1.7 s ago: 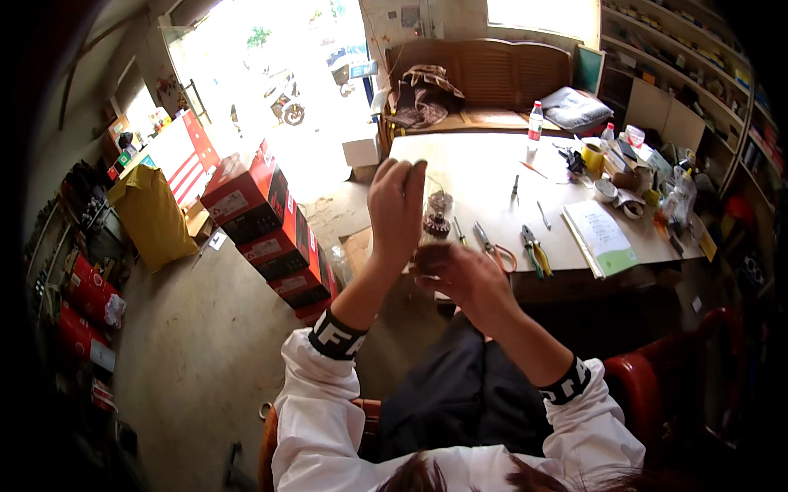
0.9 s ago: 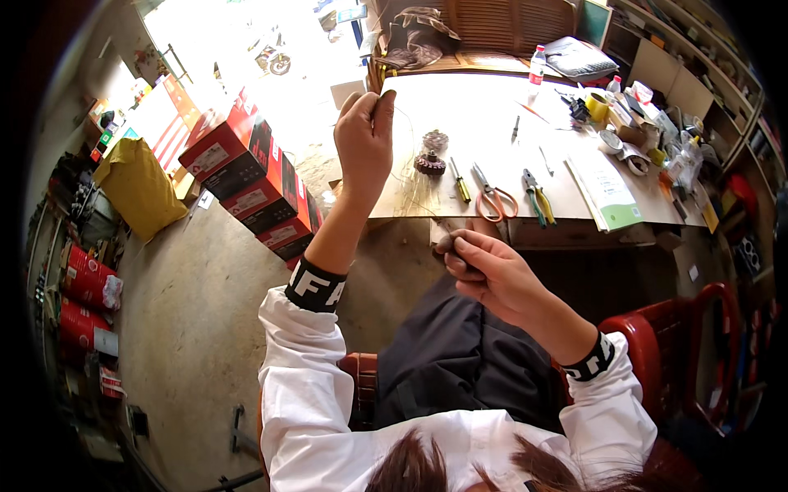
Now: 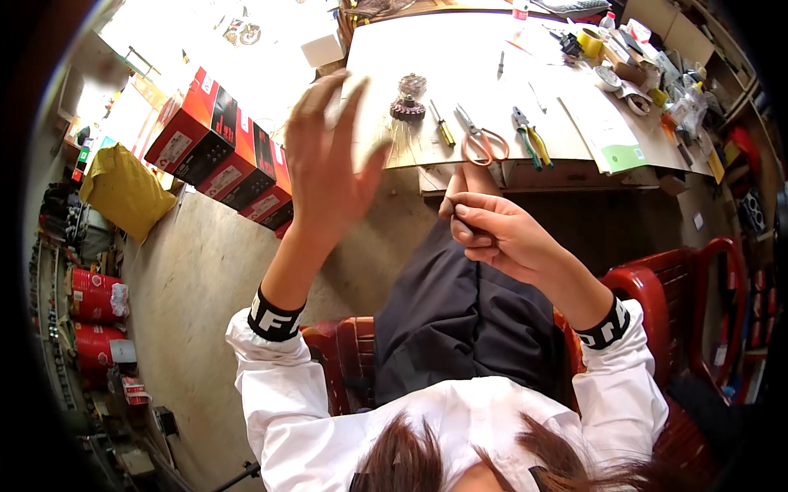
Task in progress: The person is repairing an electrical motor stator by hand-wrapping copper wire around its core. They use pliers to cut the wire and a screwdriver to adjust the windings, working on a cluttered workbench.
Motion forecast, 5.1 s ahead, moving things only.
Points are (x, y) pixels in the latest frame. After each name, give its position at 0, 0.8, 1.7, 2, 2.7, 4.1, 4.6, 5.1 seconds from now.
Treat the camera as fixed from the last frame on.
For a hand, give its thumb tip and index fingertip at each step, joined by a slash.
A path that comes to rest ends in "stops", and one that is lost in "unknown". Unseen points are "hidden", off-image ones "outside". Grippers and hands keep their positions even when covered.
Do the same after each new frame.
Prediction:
pliers with green and yellow handles: (528, 135) (528, 135) (528, 135) (528, 135) (522, 131) (461, 220) (474, 211) (478, 219)
thin copper wire strand: (425, 172) (425, 200) (444, 239) (437, 236) (408, 210) (420, 195) (434, 205) (436, 206)
left hand: (389, 134)/(366, 85) (395, 202)/(410, 193) (411, 242)/(434, 228) (408, 240)/(421, 228) (399, 217)/(403, 204) (411, 203)/(411, 193) (427, 214)/(432, 204) (431, 215)/(438, 203)
right hand: (463, 208)/(444, 213) (469, 257)/(438, 261) (474, 243)/(451, 258) (465, 242)/(452, 258) (518, 149)/(532, 142) (469, 261)/(470, 253) (478, 246)/(489, 228) (479, 256)/(480, 243)

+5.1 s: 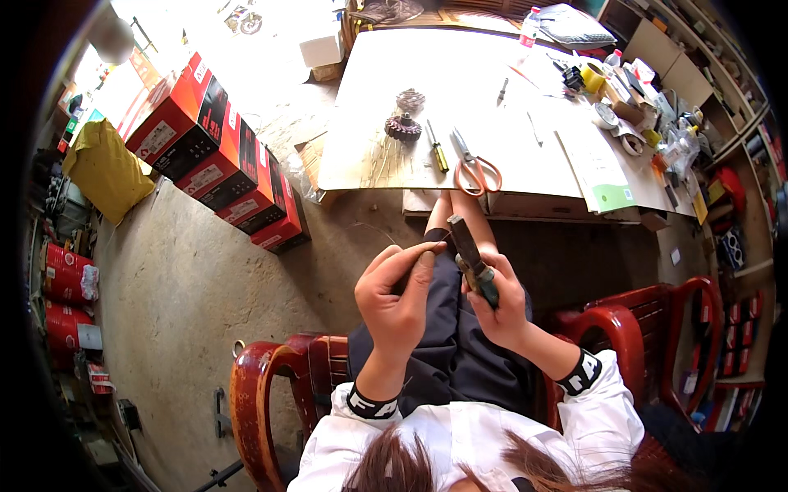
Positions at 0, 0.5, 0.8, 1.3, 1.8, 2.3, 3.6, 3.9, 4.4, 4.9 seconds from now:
pliers with green and yellow handles: (473, 261) (473, 250) (497, 214) (511, 157) (517, 166) stops
thin copper wire strand: (433, 246) (430, 230) (432, 237) (443, 254) (443, 276) (450, 313) (459, 278) (451, 285) (453, 278) (468, 279)
left hand: (427, 255)/(435, 243) (417, 240)/(423, 227) (420, 247)/(426, 237) (428, 263)/(433, 253) (429, 283)/(435, 275) (436, 315)/(443, 309) (458, 293)/(459, 289) (444, 283)/(443, 284) (448, 275)/(451, 274) (466, 294)/(466, 286)
right hand: (467, 294)/(469, 281) (476, 293)/(471, 301) (493, 231)/(486, 238) (503, 170)/(520, 163) (483, 248)/(468, 242) (464, 316)/(454, 320) (476, 277)/(466, 267) (466, 297)/(453, 290) (471, 290)/(452, 288) (481, 264)/(468, 257)

